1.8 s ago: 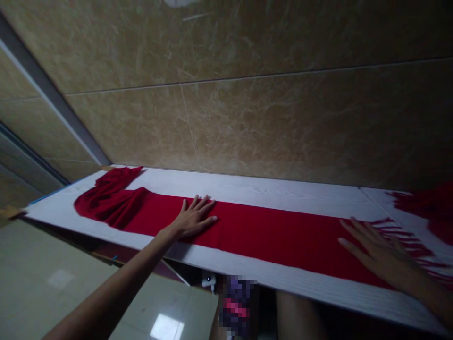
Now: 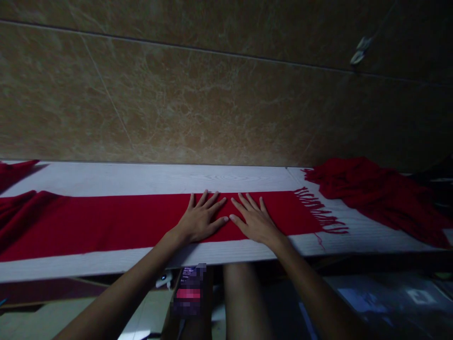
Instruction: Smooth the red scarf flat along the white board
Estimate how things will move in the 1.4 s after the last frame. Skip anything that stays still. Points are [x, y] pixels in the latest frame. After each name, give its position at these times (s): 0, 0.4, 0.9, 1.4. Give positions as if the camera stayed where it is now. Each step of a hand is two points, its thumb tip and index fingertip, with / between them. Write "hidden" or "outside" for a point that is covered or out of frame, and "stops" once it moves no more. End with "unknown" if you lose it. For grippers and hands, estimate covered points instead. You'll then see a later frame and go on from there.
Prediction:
right hand: [230, 216]/[231, 199] [228, 216]/[232, 198] [227, 218]/[233, 199] [232, 205]/[237, 190]

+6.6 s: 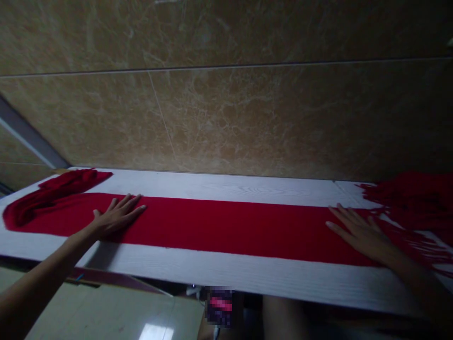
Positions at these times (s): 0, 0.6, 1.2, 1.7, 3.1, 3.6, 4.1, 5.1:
long red fringed scarf: [195, 224] [206, 225] [202, 224] [214, 228] [210, 226] stops
left hand: [140, 212]/[143, 205] [195, 215]/[194, 199] [186, 218]/[197, 210] [197, 213]/[207, 204] [261, 198]/[249, 204] [265, 201]/[257, 205] [266, 209]/[267, 209] [264, 205]/[270, 205]
right hand: [328, 222]/[328, 208] [328, 222]/[327, 207] [326, 222]/[328, 207] [320, 218]/[323, 200] [277, 198]/[294, 208] [273, 202]/[290, 211] [274, 205]/[273, 210] [274, 202]/[271, 208]

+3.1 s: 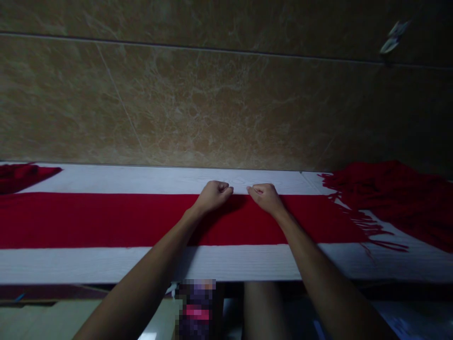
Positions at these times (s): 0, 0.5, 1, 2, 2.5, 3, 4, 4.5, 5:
left hand: [232, 189]/[220, 195] [236, 192]/[228, 196] [238, 199]/[239, 200] [235, 196]/[241, 195] [234, 196]/[241, 194] [234, 194]/[241, 192] [233, 193]/[239, 192] [232, 191]/[238, 190] [236, 193]/[240, 193]
right hand: [247, 188]/[262, 196] [243, 192]/[259, 199] [243, 195]/[243, 199] [243, 191]/[241, 198] [242, 192]/[241, 199] [242, 191]/[239, 196] [239, 193]/[245, 193] [249, 180]/[251, 195] [270, 162]/[258, 185]

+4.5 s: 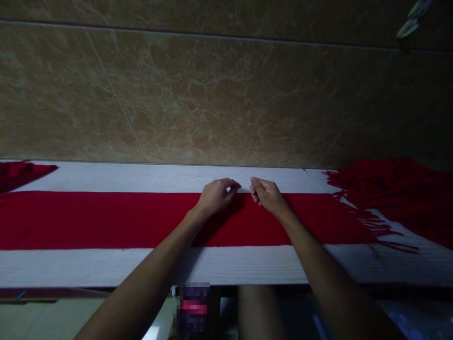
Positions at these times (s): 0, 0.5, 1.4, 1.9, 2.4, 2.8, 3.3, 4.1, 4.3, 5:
left hand: [233, 190]/[239, 189] [237, 192]/[241, 192] [235, 196]/[239, 195] [240, 192]/[245, 191] [238, 188]/[241, 187] [237, 188]/[241, 186] [236, 188]/[241, 188] [234, 191]/[232, 193] [228, 184]/[228, 186] [238, 186]/[239, 185]
right hand: [251, 178]/[253, 195] [274, 159]/[260, 184] [261, 187]/[265, 170] [255, 187]/[259, 172] [254, 187]/[257, 173] [255, 186]/[258, 172] [255, 186]/[257, 172] [247, 191]/[246, 177] [249, 190]/[248, 176] [257, 184]/[255, 169]

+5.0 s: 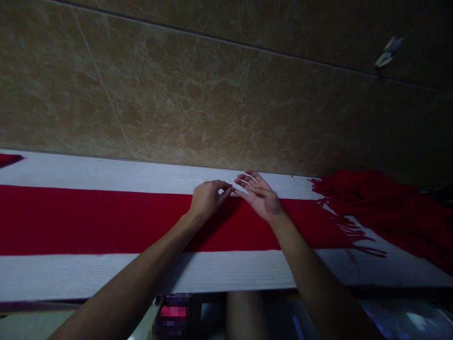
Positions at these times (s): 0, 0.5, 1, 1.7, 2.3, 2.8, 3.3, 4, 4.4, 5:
left hand: [230, 189]/[231, 188] [231, 190]/[231, 189] [240, 188]/[240, 190] [238, 187]/[233, 197] [236, 189]/[227, 200] [236, 188]/[227, 201] [234, 188]/[226, 200] [235, 189]/[231, 197] [231, 193]/[227, 196] [230, 191]/[227, 196]
right hand: [249, 189]/[248, 173] [250, 189]/[248, 172] [256, 186]/[251, 170] [251, 189]/[245, 175] [249, 191]/[241, 178] [248, 192]/[240, 179] [248, 192]/[240, 180] [250, 187]/[242, 178] [246, 189]/[240, 181] [241, 191]/[235, 183]

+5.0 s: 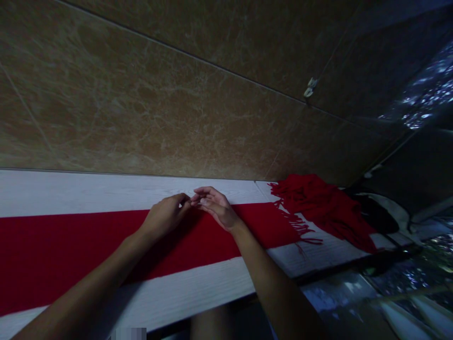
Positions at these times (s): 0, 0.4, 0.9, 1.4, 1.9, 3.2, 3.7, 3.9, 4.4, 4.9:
left hand: [191, 202]/[189, 207] [191, 199]/[192, 203] [192, 200]/[194, 196] [194, 201]/[194, 198] [200, 203]/[205, 200] [209, 216]/[207, 219] [209, 214]/[209, 214] [209, 217]/[212, 221] [209, 222]/[214, 223] [205, 218]/[212, 219]
right hand: [200, 201]/[196, 193] [202, 199]/[198, 192] [218, 187]/[210, 182] [218, 188]/[208, 183] [224, 181]/[214, 179] [205, 191]/[194, 191] stops

